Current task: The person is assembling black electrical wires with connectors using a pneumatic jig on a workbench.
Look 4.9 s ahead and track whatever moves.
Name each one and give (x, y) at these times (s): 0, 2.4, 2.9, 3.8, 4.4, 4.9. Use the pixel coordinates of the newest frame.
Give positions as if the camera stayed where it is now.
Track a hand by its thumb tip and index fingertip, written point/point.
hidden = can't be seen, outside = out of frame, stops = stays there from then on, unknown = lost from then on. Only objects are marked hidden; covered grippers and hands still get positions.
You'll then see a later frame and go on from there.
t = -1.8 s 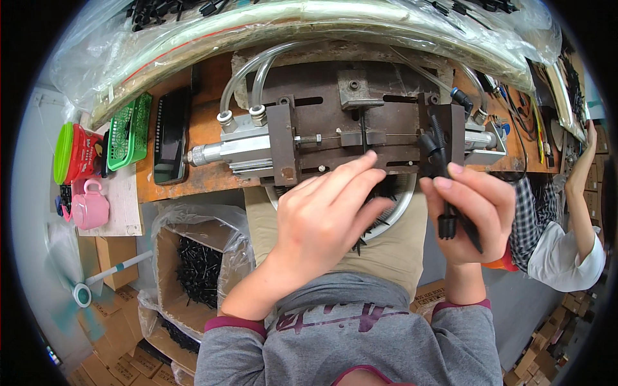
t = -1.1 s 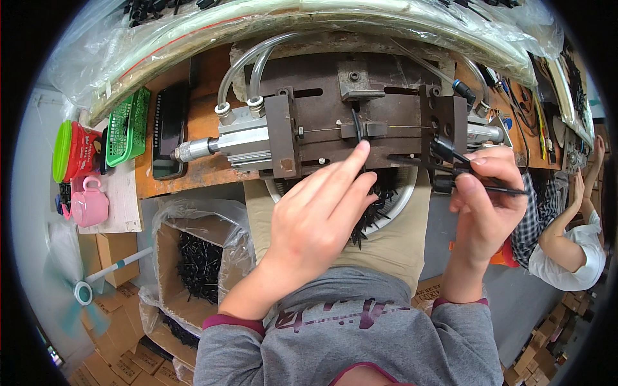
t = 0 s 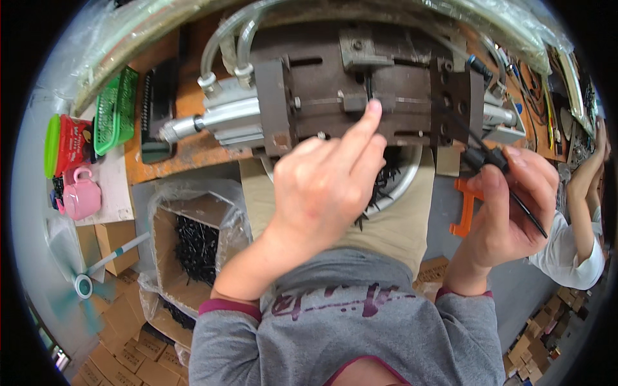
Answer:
bunch of black plastic wands: hidden hidden hidden (462, 109) (482, 153) (479, 139)
black plastic wand with cap: hidden hidden hidden hidden (419, 209) (369, 101)
left hand: (370, 162)/(372, 143) (402, 166)/(391, 157) (421, 138)/(421, 65) (427, 142)/(445, 126) (387, 210)/(426, 159) (368, 169)/(369, 149)
right hand: (474, 172)/(509, 158) outside unknown

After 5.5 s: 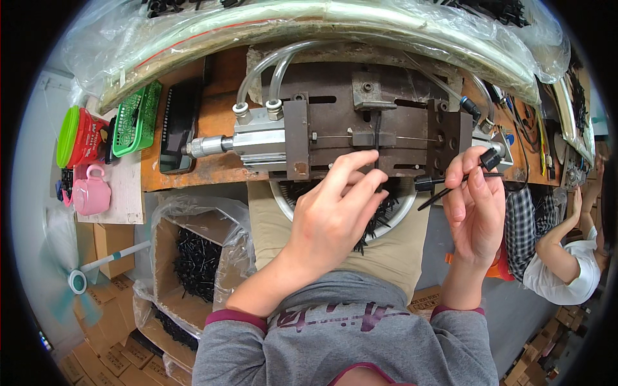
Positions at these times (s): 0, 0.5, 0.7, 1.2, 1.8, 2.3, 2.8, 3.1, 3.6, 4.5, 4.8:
bunch of black plastic wands: (462, 177) (456, 178) (457, 184) (427, 192) hidden hidden hidden hidden hidden hidden hidden
black plastic wand with cap: (377, 140) (54, 74) hidden hidden hidden hidden hidden hidden hidden hidden hidden
black plastic wand with cap: hidden hidden hidden (365, 248) (375, 128) hidden hidden hidden hidden hidden hidden
black plastic wand with cap: hidden hidden hidden hidden (478, 162) (373, 153) (374, 143) hidden hidden hidden hidden
black plastic wand with cap: hidden hidden hidden hidden hidden outside (400, 32) (400, 99) (372, 126) hidden hidden
bunch of black plastic wands: hidden hidden hidden hidden hidden hidden hidden outside outside (476, 81) (498, 117)
black plastic wand with cap: hidden hidden hidden hidden hidden hidden hidden hidden hidden (401, 139) (370, 135)
right hand: (477, 168)/(464, 162) (482, 176)/(475, 171) (474, 186)/(468, 181) (456, 166)/(440, 163) (475, 204)/(483, 153) (389, 199)/(393, 187) (391, 173)/(400, 150) outside outside (470, 77)/(443, 68) (493, 114)/(481, 85)

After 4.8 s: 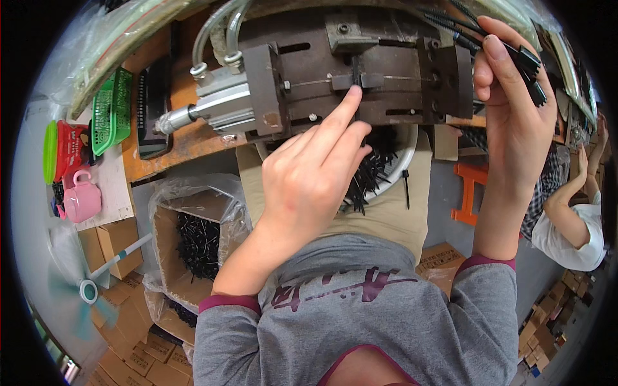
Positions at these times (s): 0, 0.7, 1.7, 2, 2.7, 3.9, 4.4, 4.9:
bunch of black plastic wands: (502, 53) (420, 127) (490, 128) (507, 129) (418, 184) hidden hidden hidden
black plastic wand with cap: (356, 77) (366, 88) hidden hidden hidden hidden hidden hidden
black plastic wand with cap: hidden (412, 148) (362, 99) hidden hidden hidden hidden hidden
black plastic wand with cap: hidden hidden (395, 119) (364, 78) (365, 102) hidden hidden hidden
black plastic wand with cap: hidden hidden hidden hidden hidden (437, 110) (358, 71) (365, 71)
left hand: (362, 149)/(360, 129) (390, 163)/(408, 119) (384, 176)/(392, 146) (358, 145)/(369, 126) (384, 175)/(386, 141) (378, 148)/(371, 118) outside outside
right hand: (496, 48)/(478, 20) (425, 130)/(410, 98) (423, 116)/(428, 86) (504, 126)/(511, 90) (408, 190)/(416, 187) (416, 151)/(433, 129) (378, 138)/(376, 130) unknown

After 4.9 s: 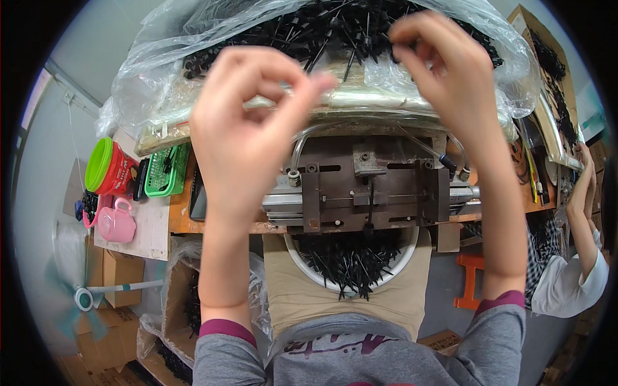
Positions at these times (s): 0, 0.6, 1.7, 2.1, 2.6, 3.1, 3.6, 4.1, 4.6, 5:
black plastic wand with cap: (314, 63) (372, 190) hidden hidden hidden hidden hidden hidden hidden hidden
black plastic wand with cap: hidden (393, 67) (371, 198) (369, 227) hidden hidden hidden hidden hidden hidden
black plastic wand with cap: hidden hidden hidden (343, 106) (369, 192) (372, 188) hidden hidden hidden hidden
bunch of black plastic wands: hidden hidden hidden hidden (380, 59) (443, 37) (427, 156) (320, 214) (309, 216) (291, 223)
black plastic wand with cap: hidden hidden hidden hidden hidden hidden hidden (408, 219) (371, 194) (371, 196)
left hand: (319, 91)/(305, 90) (371, 246)/(371, 233) (317, 61)/(316, 51) (337, 120)/(338, 86) (370, 253)/(370, 234) (373, 246)/(373, 228) (401, 192)/(404, 154) (342, 220)/(352, 224) (317, 218)/(334, 242) (301, 220)/(325, 225)
right hand: (398, 58)/(396, 44) (407, 66)/(389, 54) (377, 247)/(380, 231) (362, 42)/(348, 24) (385, 61)/(378, 51) (441, 30)/(440, 31) (411, 171)/(400, 155) (409, 236)/(417, 216) (366, 236)/(367, 217) (370, 241)/(368, 219)

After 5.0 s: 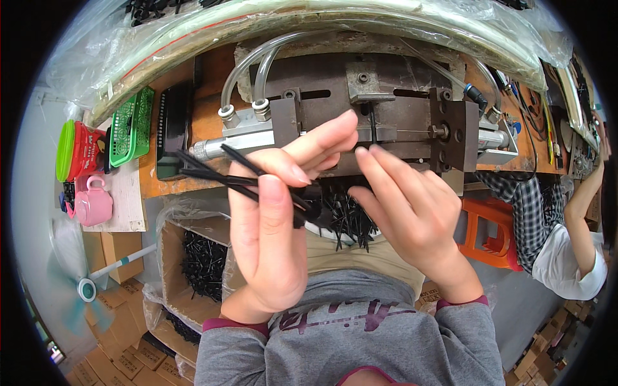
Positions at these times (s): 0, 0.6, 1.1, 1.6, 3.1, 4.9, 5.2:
bunch of black plastic wands: (246, 181) (314, 176) (337, 168) hidden hidden hidden hidden
black plastic wand with cap: hidden hidden hidden (304, 167) (386, 138) hidden hidden
bunch of black plastic wands: hidden hidden hidden hidden outside (470, 185) (458, 197)
left hand: (261, 176)/(303, 178) (326, 192)/(349, 193) (358, 190)/(384, 189) (346, 206)/(336, 119) (382, 199)/(382, 176) (370, 208)/(378, 182) (374, 197)/(376, 173)
right hand: (373, 190)/(370, 162) (378, 199)/(384, 185) (376, 241)/(361, 218) (378, 189)/(380, 174) outside (440, 205)/(425, 180) (429, 220)/(418, 199)

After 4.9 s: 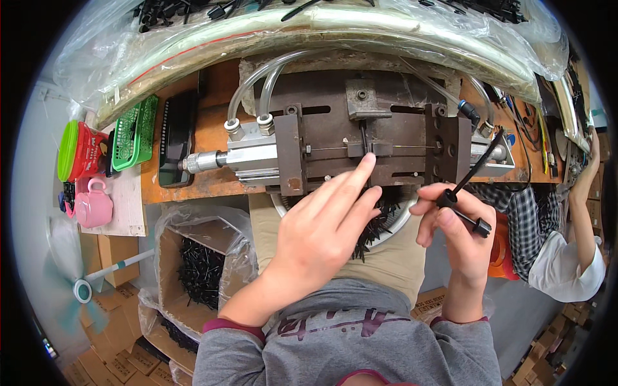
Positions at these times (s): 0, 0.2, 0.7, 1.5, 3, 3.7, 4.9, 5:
bunch of black plastic wands: (462, 193) (450, 204) (428, 221) hidden hidden hidden hidden hidden
black plastic wand with cap: (365, 143) (369, 136) (370, 167) hidden hidden hidden hidden hidden
black plastic wand with cap: hidden hidden (408, 179) (369, 139) hidden hidden hidden hidden
black plastic wand with cap: hidden hidden hidden (480, 185) (363, 137) (369, 130) hidden hidden
black plastic wand with cap: hidden hidden hidden hidden hidden hidden (436, 105) (391, 140)
left hand: (366, 215)/(374, 190) (370, 205)/(372, 182) (390, 240)/(405, 210) (385, 199)/(378, 169) (360, 210)/(362, 192) (364, 198)/(368, 183) (399, 200)/(390, 133) (393, 205)/(389, 156)
right hand: (433, 212)/(419, 189) (422, 226)/(412, 207) (401, 232)/(393, 231) (479, 223)/(470, 174) outside outside (448, 114)/(434, 68) (413, 172)/(407, 121)

